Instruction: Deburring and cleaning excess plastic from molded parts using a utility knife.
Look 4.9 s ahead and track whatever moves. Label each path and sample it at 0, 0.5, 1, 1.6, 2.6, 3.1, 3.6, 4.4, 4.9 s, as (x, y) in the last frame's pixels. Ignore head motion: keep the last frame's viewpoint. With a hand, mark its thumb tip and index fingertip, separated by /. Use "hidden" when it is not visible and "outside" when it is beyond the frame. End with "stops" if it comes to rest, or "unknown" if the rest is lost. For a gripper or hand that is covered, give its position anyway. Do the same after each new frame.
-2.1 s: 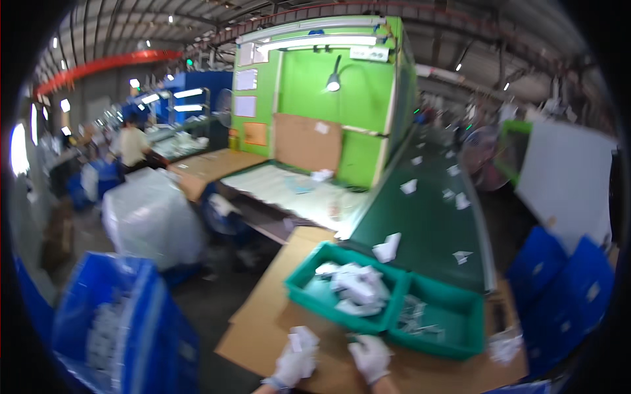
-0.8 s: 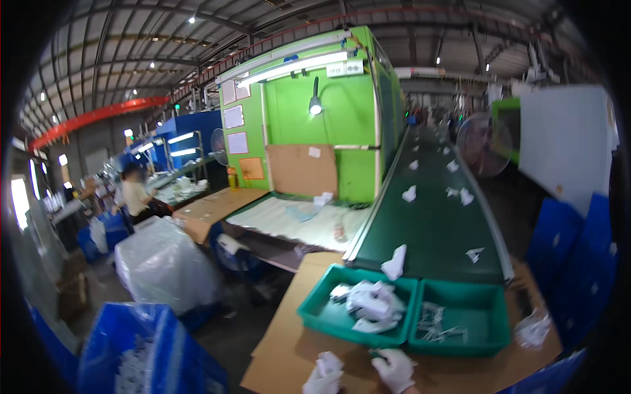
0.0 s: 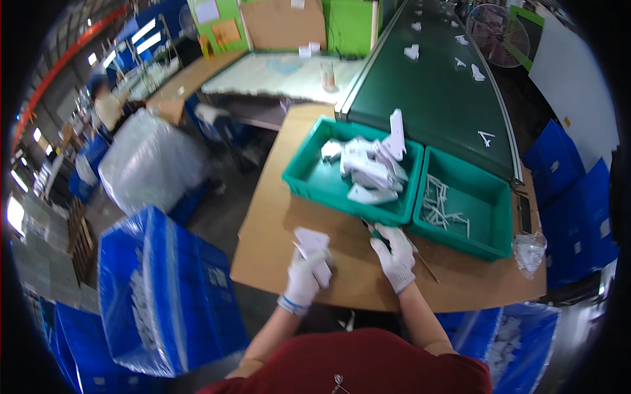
green-handled utility knife: (375, 232) (342, 259) (338, 266) (357, 245) (339, 260) (339, 257) (344, 241) (350, 257) (353, 266)
white molded plastic part: (313, 251) (276, 254) (273, 260) (281, 235) (287, 242) (287, 243) (285, 245) hidden hidden
white molded plastic part: hidden (354, 174) (354, 174) (354, 174) (354, 174) (354, 174) (354, 174) (373, 155) (308, 235)
left hand: (319, 255)/(315, 241) (281, 269)/(268, 238) (276, 274)/(256, 238) (278, 249)/(277, 212) (266, 240)/(288, 227) (267, 241)/(288, 229) (261, 245)/(281, 230) (153, 273)/(157, 265) (324, 251)/(325, 225)
right hand: (374, 243)/(377, 231) (347, 269)/(344, 248) (343, 277)/(340, 258) (355, 260)/(356, 238) (344, 271)/(342, 249) (343, 268)/(342, 247) (342, 253)/(345, 231) (377, 171)/(381, 152) (339, 266)/(346, 255)

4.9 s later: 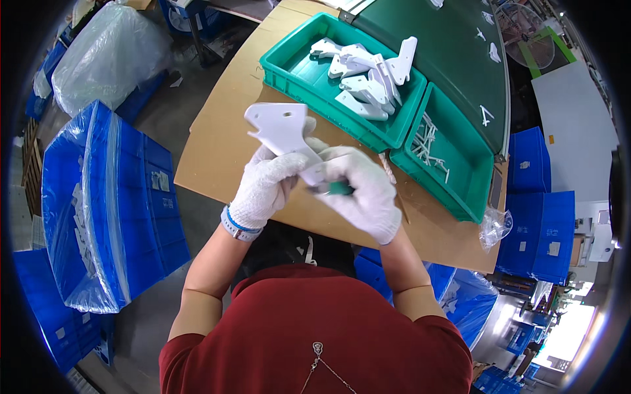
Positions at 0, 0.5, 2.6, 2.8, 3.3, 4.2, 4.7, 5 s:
green-handled utility knife: (337, 188) (344, 173) (307, 170) (314, 170) (297, 185) (309, 169) (317, 146) (327, 146)
white molded plastic part: (287, 138) (283, 184) (257, 147) (212, 161) (213, 173) (241, 142) (238, 146) (114, 170)
left hand: (304, 162)/(307, 130) (267, 170)/(275, 158) (286, 165)/(243, 114) (226, 175)/(210, 115) (204, 173)/(185, 164) (213, 135)/(240, 124) (206, 139)/(237, 123) (97, 166)/(116, 153)
right hand: (319, 185)/(332, 172) (345, 188)/(347, 158) (308, 183)/(311, 146) (312, 191)/(313, 155) (301, 199)/(300, 170) (310, 184)/(315, 154) (311, 167)/(319, 142) (359, 124)/(364, 107)

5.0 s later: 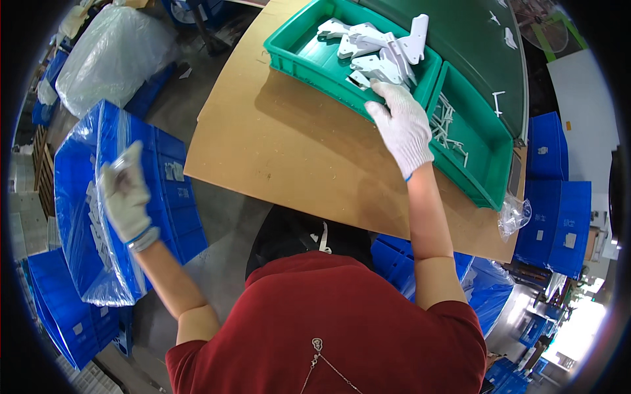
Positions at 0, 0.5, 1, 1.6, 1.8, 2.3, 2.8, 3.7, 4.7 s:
green-handled utility knife: (335, 130) (353, 128) (370, 127) (351, 162) (350, 163) (353, 147) (317, 160) (324, 151) (300, 171)
white molded plastic part: (120, 169) (87, 213) hidden hidden hidden hidden hidden hidden hidden
white molded plastic part: (398, 56) (388, 51) (307, 144) (289, 177) (290, 179) (271, 149) (267, 141) (229, 138) (205, 167)
left hand: (103, 167)/(121, 152) (80, 233)/(84, 223) (280, 144)/(294, 113) (269, 157)/(279, 144) (268, 159)/(278, 146) (303, 170)/(262, 94) (321, 174)/(273, 98) (247, 145)/(237, 94) (186, 169)/(179, 149)
right hand: (370, 105)/(374, 88) (379, 76)/(388, 73) (340, 147)/(329, 146) (356, 178)/(354, 142) (355, 180)/(354, 145) (354, 161)/(355, 129) (324, 173)/(315, 142) (323, 167)/(324, 136) (306, 188)/(299, 155)

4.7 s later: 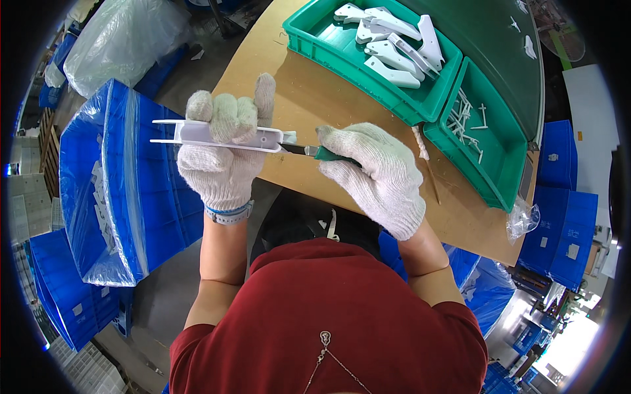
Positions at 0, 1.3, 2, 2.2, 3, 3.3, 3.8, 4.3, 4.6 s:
green-handled utility knife: (321, 153) hidden hidden hidden (379, 109) (382, 125) (371, 141) (383, 114) (355, 141)
white molded plastic part: (227, 136) (262, 106) (91, 183) hidden hidden hidden hidden hidden hidden
white molded plastic part: (412, 54) (412, 54) (412, 54) (400, 47) (340, 145) (318, 148) (313, 149) (327, 155) (297, 120)
left hand: (203, 141)/(196, 120) (233, 97)/(259, 89) (88, 196)/(86, 192) (72, 232)/(80, 223) (311, 133)/(332, 107) (293, 137)/(304, 117) (285, 136)/(296, 123) (305, 139)/(316, 115) (339, 153)/(297, 83)

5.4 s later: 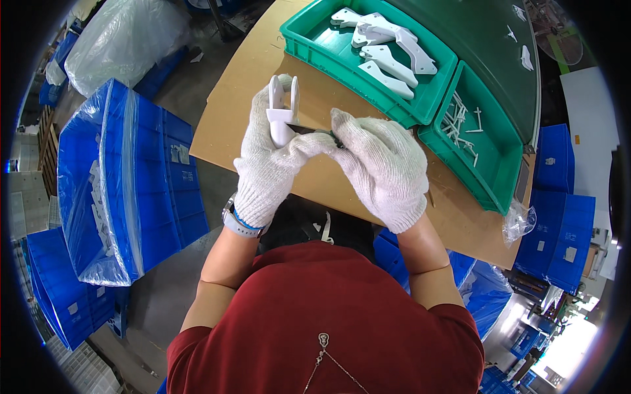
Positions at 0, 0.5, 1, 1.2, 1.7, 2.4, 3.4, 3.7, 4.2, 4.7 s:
green-handled utility knife: (332, 138) (321, 157) (313, 161) (325, 141) (347, 144) (327, 140) hidden hidden (375, 145) (372, 141)
white molded plastic part: (282, 116) (219, 138) (217, 145) (223, 155) (252, 107) (256, 109) (94, 177) hidden hidden hidden
white molded plastic part: (386, 81) (386, 81) (386, 81) (386, 81) (386, 81) (386, 81) (378, 74) (381, 71) (325, 122) (287, 137)
left hand: (325, 136)/(278, 85) (200, 147)/(186, 126) (186, 141)/(186, 121) (185, 153)/(189, 134) (218, 105)/(246, 82) (219, 98)/(252, 88) (84, 197)/(88, 190) (129, 133)/(131, 127) (346, 164)/(354, 109) (284, 134)/(283, 111)
right hand: (334, 155)/(334, 118) (324, 174)/(322, 143) (320, 177)/(317, 144) (328, 160)/(329, 133) (339, 160)/(350, 124) (319, 159)/(338, 126) (391, 83)/(385, 65) (401, 80)/(394, 64) (343, 146)/(359, 148) (348, 150)/(361, 131)

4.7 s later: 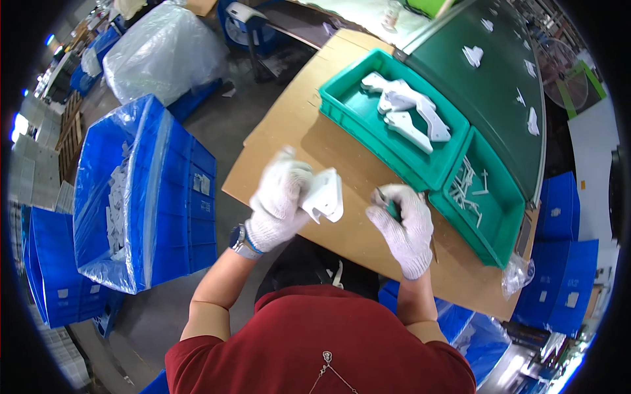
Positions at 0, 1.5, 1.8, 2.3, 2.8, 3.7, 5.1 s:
green-handled utility knife: (389, 205) (376, 196) (390, 199) (386, 192) (370, 197) (365, 204) (347, 212)
white molded plastic part: (319, 195) (318, 229) (327, 189) (333, 205) (334, 209) (317, 178) (273, 191)
left hand: (314, 190)/(317, 171) (312, 209)/(317, 207) (319, 196)/(317, 152) (309, 198)/(327, 170) (305, 199)/(328, 179) (349, 219)/(318, 144) (255, 189)/(251, 161)
right hand: (369, 211)/(381, 196) (378, 208)/(382, 186) (376, 212)/(389, 188) (383, 207)/(393, 182) (370, 212)/(376, 187) (366, 214)/(375, 189) (347, 224)/(350, 199)

